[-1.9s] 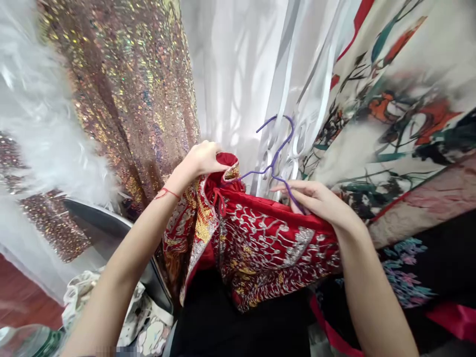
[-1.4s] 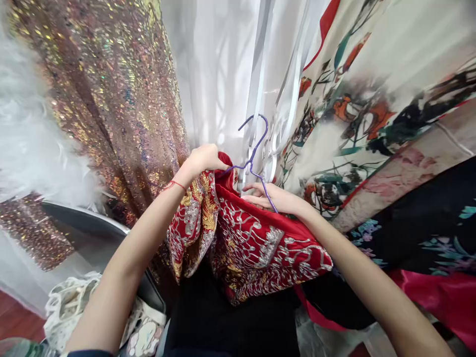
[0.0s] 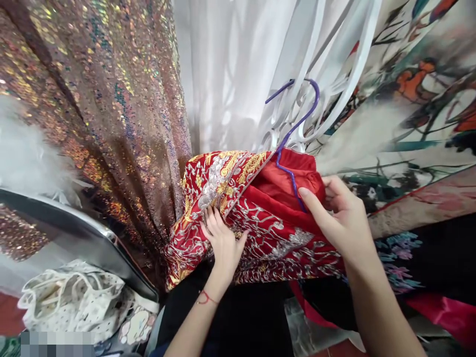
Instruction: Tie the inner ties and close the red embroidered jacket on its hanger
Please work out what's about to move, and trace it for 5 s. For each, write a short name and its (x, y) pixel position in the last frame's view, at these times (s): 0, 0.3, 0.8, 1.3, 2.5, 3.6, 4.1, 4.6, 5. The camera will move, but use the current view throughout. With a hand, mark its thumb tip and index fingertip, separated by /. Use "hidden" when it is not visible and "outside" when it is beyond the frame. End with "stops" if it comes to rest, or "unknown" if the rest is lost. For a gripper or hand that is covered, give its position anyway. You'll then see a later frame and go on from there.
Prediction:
red jacket with gold embroidery: (219, 188) (219, 182) (205, 151) (240, 180) (255, 186) (263, 188) (240, 197) (251, 206) (258, 218)
left hand: (245, 230)/(217, 209) (221, 215)/(204, 199) (178, 174)/(179, 146) (163, 169)/(169, 159) (190, 199)/(183, 193) (329, 230)/(301, 242) (296, 212)/(305, 222) (291, 242)/(294, 240) (276, 227)/(276, 228)
right hand: (300, 191)/(306, 193) (300, 192)/(305, 196) (298, 188)/(300, 193) (321, 187)/(323, 196) unknown

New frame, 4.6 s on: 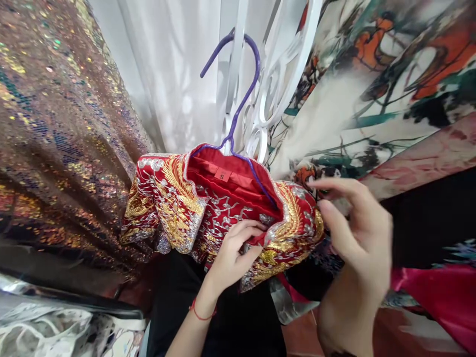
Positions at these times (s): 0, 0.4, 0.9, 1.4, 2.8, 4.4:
red jacket with gold embroidery: (219, 208) (227, 223) (225, 224) (221, 218) (220, 209) (218, 199)
left hand: (263, 243)/(267, 240) (246, 230)/(249, 229) (216, 225)/(217, 231) (206, 210)/(206, 212) (226, 223)/(219, 227) (193, 250)/(196, 248)
right hand: (308, 202)/(302, 182) (302, 196)/(305, 208) (292, 240)/(301, 237) (281, 215)/(292, 211) (227, 179)/(222, 175) (223, 258)/(222, 256)

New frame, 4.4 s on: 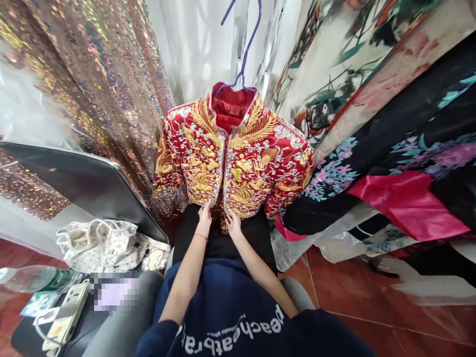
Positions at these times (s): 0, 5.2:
right hand: (231, 209)/(230, 209) (219, 220)/(217, 222)

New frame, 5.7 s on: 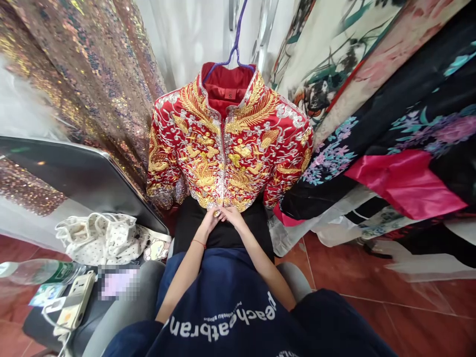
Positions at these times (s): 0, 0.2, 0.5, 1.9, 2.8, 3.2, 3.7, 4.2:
red jacket with gold embroidery: (226, 147) (227, 146) (227, 147) (225, 148) (226, 145) (227, 146) (220, 127) (221, 126)
right hand: (217, 209)/(217, 210) (218, 208)/(219, 209) (217, 207)/(217, 206) (215, 188)/(213, 195) (214, 138)/(207, 145) (216, 120)/(209, 129) (218, 119)/(214, 133) (225, 111)/(220, 111)

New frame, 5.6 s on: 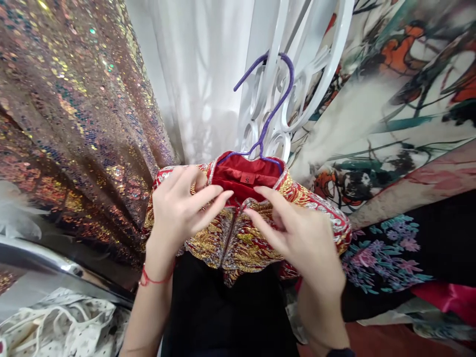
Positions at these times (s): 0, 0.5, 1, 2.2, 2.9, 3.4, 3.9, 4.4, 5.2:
red jacket with gold embroidery: (239, 226) (243, 221) (241, 221) (241, 239) (241, 251) (245, 255) (243, 261) (246, 260) (247, 264)
left hand: (226, 194)/(219, 194) (216, 161)/(212, 159) (190, 184)/(179, 182) (194, 190)/(172, 201) (199, 198)/(175, 206) (200, 197)/(180, 200) (236, 200)/(205, 191) (236, 208)/(207, 194) (239, 222)/(206, 191)
right hand: (251, 213)/(256, 189) (292, 166)/(290, 169) (310, 195)/(313, 199) (306, 188)/(304, 195) (306, 193)/(301, 195) (302, 203)/(306, 191) (242, 214)/(241, 223) (247, 214)/(241, 230) (251, 237)/(245, 248)

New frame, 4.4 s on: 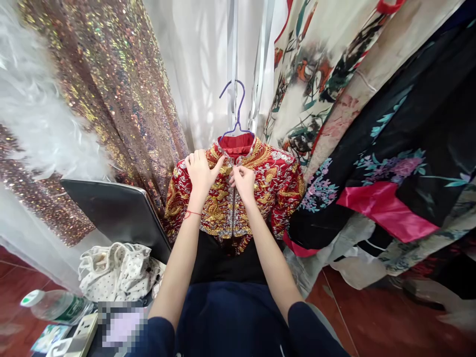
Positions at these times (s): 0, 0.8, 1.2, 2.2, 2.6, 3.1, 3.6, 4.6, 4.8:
red jacket with gold embroidery: (234, 193) (234, 193) (233, 189) (233, 189) (234, 190) (235, 190) (235, 191) (284, 216) (279, 222)
left hand: (225, 157)/(210, 157) (227, 164)/(209, 152) (229, 191)/(226, 199) (221, 214)/(219, 220) (203, 216)/(205, 219) (205, 191)/(203, 190) (170, 161)/(161, 153) (258, 180)/(251, 161) (254, 179)/(247, 164)
right hand: (233, 165)/(231, 177) (235, 177)/(234, 188) (228, 202)/(229, 211) unknown

